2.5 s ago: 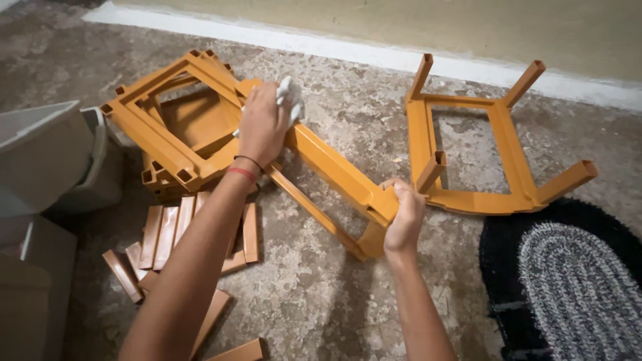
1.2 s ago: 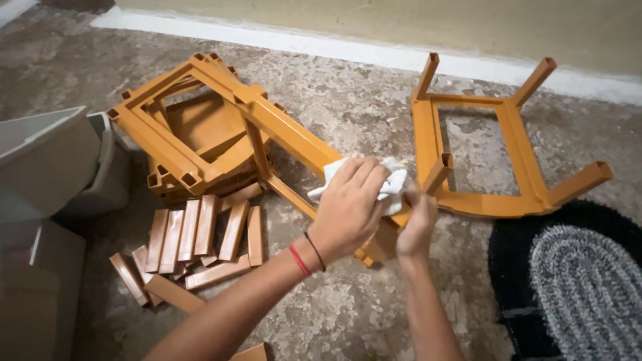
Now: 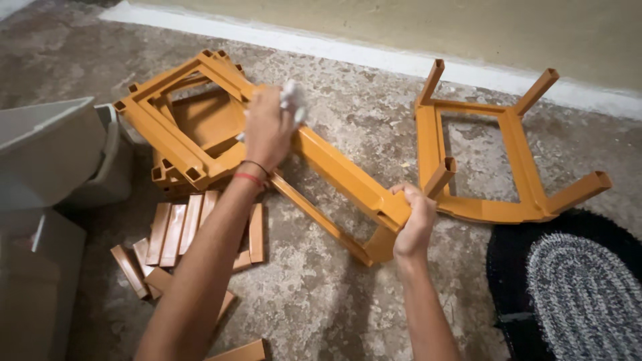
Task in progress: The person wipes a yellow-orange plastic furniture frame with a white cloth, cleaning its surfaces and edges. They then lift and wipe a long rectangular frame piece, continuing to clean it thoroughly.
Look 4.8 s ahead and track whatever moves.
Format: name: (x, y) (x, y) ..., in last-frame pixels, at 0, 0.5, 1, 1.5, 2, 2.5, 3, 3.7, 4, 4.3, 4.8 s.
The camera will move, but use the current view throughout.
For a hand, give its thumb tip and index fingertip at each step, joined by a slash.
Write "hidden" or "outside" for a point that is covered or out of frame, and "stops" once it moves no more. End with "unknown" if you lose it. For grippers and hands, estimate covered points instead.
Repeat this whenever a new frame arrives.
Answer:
white cloth: (289, 104) (283, 101) (289, 101) (300, 106) (296, 104) (303, 112) (320, 118) (305, 109) (354, 143) (284, 101) (280, 100)
left hand: (301, 110)/(309, 104) (298, 109)/(298, 110) (301, 110)/(301, 108) (306, 110)/(308, 113) (304, 103)/(304, 104) (309, 117)/(312, 114) (317, 124)/(323, 124) (313, 125)/(311, 119) (345, 155)/(344, 150) (288, 104)/(282, 95) (285, 110)/(280, 91)
right hand: (414, 192)/(391, 196) (413, 192)/(390, 198) (415, 192)/(392, 195) (414, 193)/(392, 197) (412, 195)/(388, 200) (411, 195)/(392, 202) (416, 190)/(396, 194) (417, 187)/(395, 191) (419, 188)/(395, 190) (409, 192)/(386, 193) (374, 264)/(378, 254)

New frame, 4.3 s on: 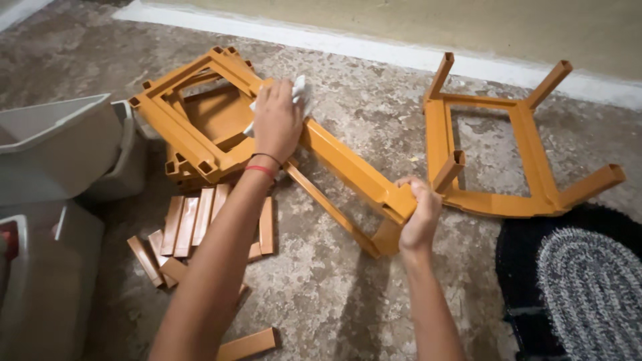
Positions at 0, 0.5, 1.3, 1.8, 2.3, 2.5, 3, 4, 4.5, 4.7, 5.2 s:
yellow-orange rectangular plastic frame: (343, 174) (342, 174) (372, 189) (342, 171) (365, 185) (346, 166) (355, 170) (340, 160) (345, 173) (347, 173) (351, 172)
white cloth: (294, 97) (290, 96) (368, 72) (427, 189) (356, 123) (416, 187) (412, 164) (400, 174) (373, 145) (350, 102) (357, 102)
left hand: (298, 100)/(292, 91) (294, 106)/(290, 88) (362, 60)/(380, 76) (429, 227)/(438, 199) (370, 139)/(373, 139) (418, 194)/(409, 181) (418, 181)/(410, 166) (404, 169)/(403, 158) (380, 153)/(378, 144) (359, 116)/(360, 116) (358, 128)/(361, 126)
right hand: (418, 185)/(395, 187) (382, 258)/(386, 249) (400, 193)/(415, 180) (407, 231)/(423, 214) (396, 223)/(412, 222) (399, 221)/(413, 219) (398, 207)/(415, 206) (381, 205)/(398, 205) (379, 203)/(395, 198) (374, 202)/(391, 209) (375, 204)/(394, 211)

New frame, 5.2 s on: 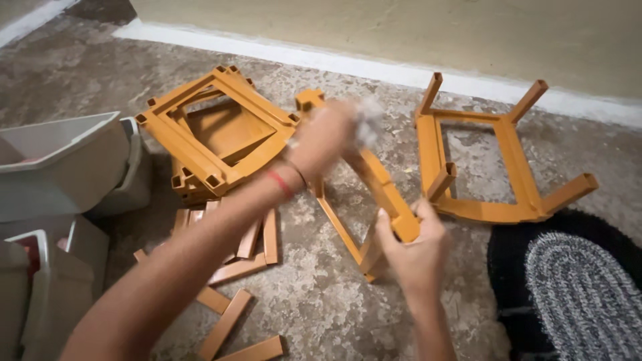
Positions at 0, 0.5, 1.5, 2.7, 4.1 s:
yellow-orange rectangular plastic frame: (359, 186) (350, 188) (340, 184) (350, 173) (339, 168)
white cloth: (363, 122) (369, 142) (377, 163) (358, 105) (385, 170)
left hand: (364, 145)/(367, 143) (367, 157)/(366, 150) (373, 170)/(378, 163) (358, 119)/(356, 115) (378, 177)/(385, 164)
right hand: (382, 214)/(399, 221) (371, 214)/(388, 218) (370, 212)/(388, 219) (366, 197)/(385, 208) (364, 205)/(385, 202)

